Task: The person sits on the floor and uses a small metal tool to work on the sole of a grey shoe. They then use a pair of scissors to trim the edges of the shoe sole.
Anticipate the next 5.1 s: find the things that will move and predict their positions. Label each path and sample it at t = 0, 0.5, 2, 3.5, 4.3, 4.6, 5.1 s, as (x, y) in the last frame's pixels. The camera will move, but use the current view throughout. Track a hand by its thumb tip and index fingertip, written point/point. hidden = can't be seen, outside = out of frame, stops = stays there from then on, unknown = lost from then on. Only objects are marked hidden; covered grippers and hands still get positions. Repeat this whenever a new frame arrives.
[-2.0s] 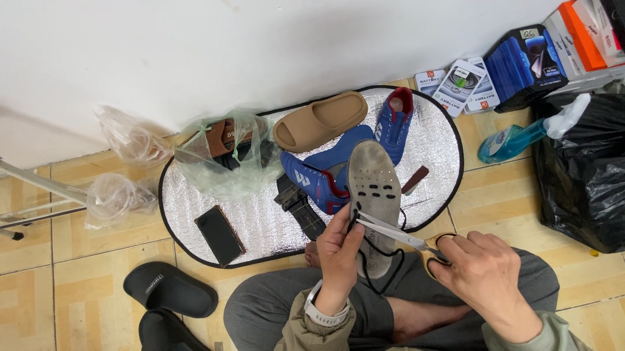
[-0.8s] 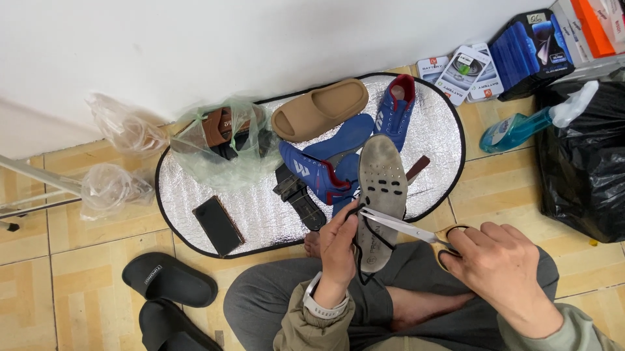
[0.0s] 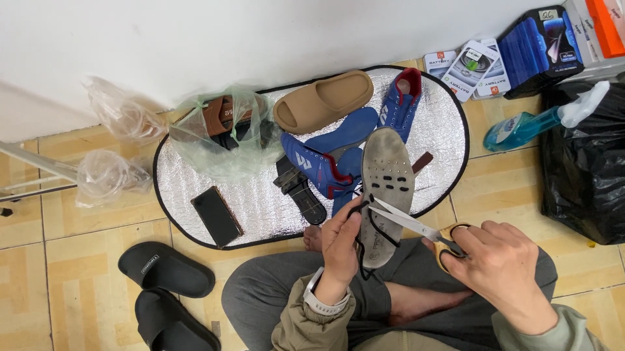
grey insole with black lace: (385, 197) (382, 195) (387, 204) (396, 213) (381, 200) stops
gold-handled scissors: (431, 234) (424, 238) (435, 234) (441, 225) (426, 237) (429, 237) (436, 233)
left hand: (355, 218)/(364, 197) (353, 219)/(360, 198) (353, 216)/(357, 241) (361, 218)/(364, 241) (364, 221)/(361, 200) stops
right hand: (439, 240)/(460, 242) (438, 245)/(450, 244) (456, 239)/(465, 239) (467, 228)/(474, 221) (440, 244)/(451, 240) (443, 246)/(455, 240) (453, 238)/(462, 236)

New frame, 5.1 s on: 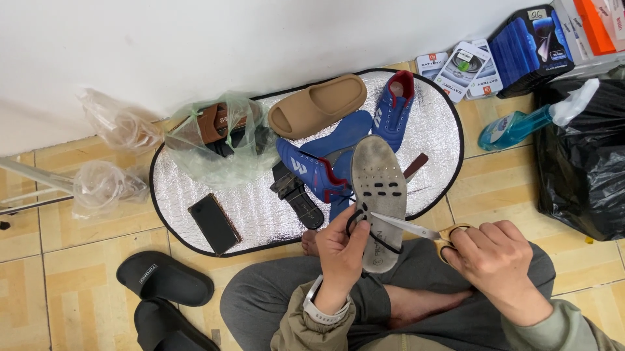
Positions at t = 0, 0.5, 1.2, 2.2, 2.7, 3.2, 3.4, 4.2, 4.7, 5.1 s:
gold-handled scissors: (433, 235) (426, 237) (427, 233) (425, 234) (421, 238) (418, 240) (418, 240) (416, 237) (417, 240) (422, 239)
right hand: (449, 239)/(458, 237) (442, 243)/(455, 240) (444, 238)/(454, 239) (437, 238)/(448, 240) (436, 243)/(450, 241) (429, 248)/(439, 244) (436, 249)/(442, 242) (434, 246)/(443, 241) (427, 246)/(440, 247) (440, 246)/(448, 242)

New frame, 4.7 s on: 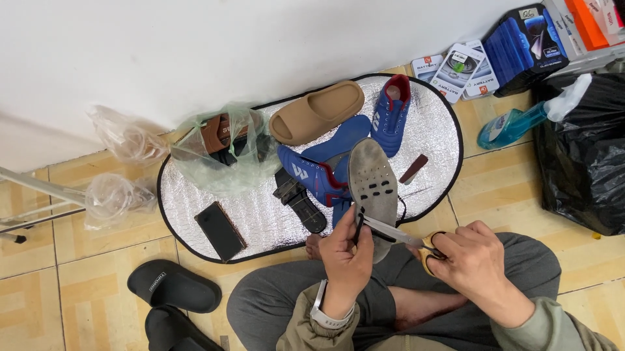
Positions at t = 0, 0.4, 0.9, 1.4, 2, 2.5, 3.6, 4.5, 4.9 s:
grey insole with black lace: (374, 200) (375, 201) (376, 201) (376, 200) (378, 202) (380, 206) (398, 196) (385, 189) (395, 200)
gold-handled scissors: (413, 242) (418, 241) (418, 240) (417, 240) (415, 240) (436, 244) (479, 243) (448, 245) (458, 228)
left hand: (367, 233)/(356, 206) (368, 234)/(356, 205) (369, 233)/(357, 206) (369, 234)/(358, 206) (369, 235)/(358, 205) (367, 233)/(359, 203) (376, 218)/(374, 195) (360, 203)/(368, 205) (352, 208)/(368, 219)
right hand: (424, 247)/(436, 248) (436, 247)/(443, 243) (434, 247)/(442, 242) (433, 248)/(441, 243) (432, 247)/(439, 245) (434, 258)/(458, 262) (466, 263)/(484, 260) (423, 249)/(433, 238) (413, 238)/(428, 222)

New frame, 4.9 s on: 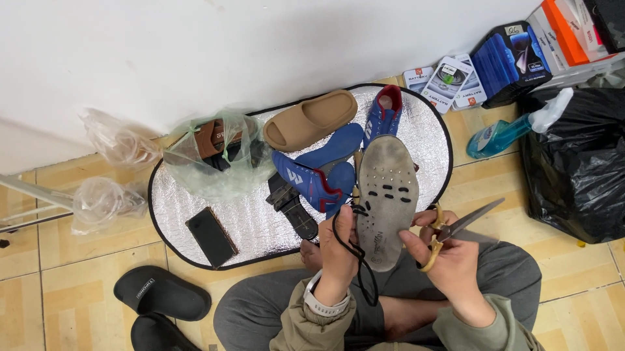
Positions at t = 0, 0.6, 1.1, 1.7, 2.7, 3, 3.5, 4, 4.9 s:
grey insole with black lace: (386, 203) (374, 206) (365, 201) (361, 200) (365, 201) (367, 201) (366, 202) (366, 201) (359, 200)
gold-handled scissors: (448, 231) (437, 208) (403, 240) (405, 241) (407, 241) (408, 241) (405, 243) (405, 241) (395, 249)
left hand: (344, 211)/(360, 222) (335, 217)/(351, 246) (328, 224)/(352, 221) (327, 226)/(348, 210) (333, 225)/(354, 231) (334, 227)/(355, 236) (333, 226)/(354, 211) (334, 226)/(357, 213) (338, 229)/(348, 202)
right hand: (405, 241)/(419, 225) (409, 204)/(435, 211) (417, 253)/(429, 250) (426, 252)/(431, 254) (425, 253)/(436, 254) (428, 252)/(436, 254) (424, 252)/(433, 255) (422, 253)/(432, 257) (403, 260)/(418, 267)

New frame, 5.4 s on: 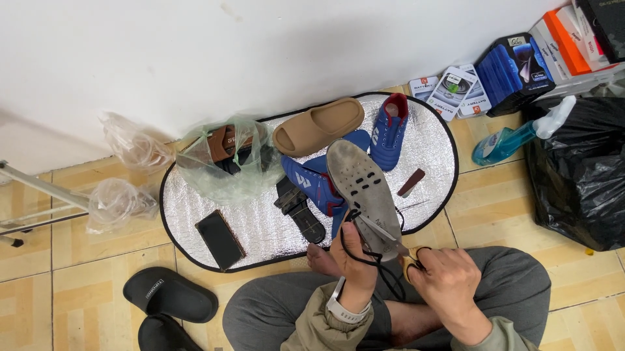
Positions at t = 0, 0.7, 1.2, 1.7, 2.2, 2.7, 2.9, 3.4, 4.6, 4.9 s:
gold-handled scissors: (399, 248) (398, 248) (404, 248) (402, 245) (404, 248) (432, 237) (448, 231) (434, 238) (411, 252) (412, 252)
left hand: (346, 228)/(358, 204) (347, 228)/(355, 202) (335, 229)/(358, 217) (341, 231)/(357, 210) (338, 231)/(363, 218) (335, 230)/(358, 213) (331, 227)/(355, 213) (367, 237)/(350, 204) (369, 242)/(348, 210) (370, 241)/(351, 208)
right hand: (417, 262)/(424, 265) (417, 264)/(422, 263) (420, 261)/(428, 261) (421, 259)/(424, 256) (423, 258)/(427, 259) (436, 243)/(450, 255) (436, 239)/(454, 250) (422, 244)/(442, 264) (425, 263)/(436, 268) (427, 264)/(438, 269)

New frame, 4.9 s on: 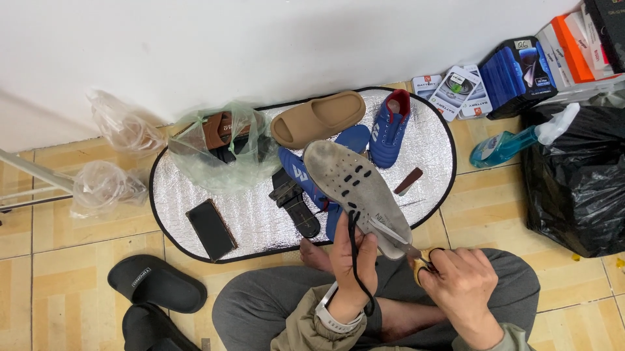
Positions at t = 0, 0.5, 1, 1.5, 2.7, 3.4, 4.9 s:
grey insole with black lace: (359, 196) (364, 198) (361, 198) (367, 197) (329, 232) (314, 201) (342, 206)
gold-handled scissors: (411, 252) (416, 254) (411, 253) (429, 252) (439, 215) (429, 187) (429, 184)
thin metal tool: (411, 203) (411, 203) (411, 203) (411, 203) (411, 203) (411, 203) (423, 253)
left hand: (371, 239)/(353, 205) (373, 240)/(354, 207) (373, 240)/(354, 206) (371, 241)/(355, 206) (326, 227)/(367, 214) (322, 216)/(310, 198) (356, 242)/(336, 209)
right hand: (425, 264)/(436, 269) (417, 259)/(435, 264) (420, 262)/(432, 267) (421, 258)/(436, 260) (442, 237)/(455, 228) (428, 203)/(441, 200) (405, 251)/(413, 246)

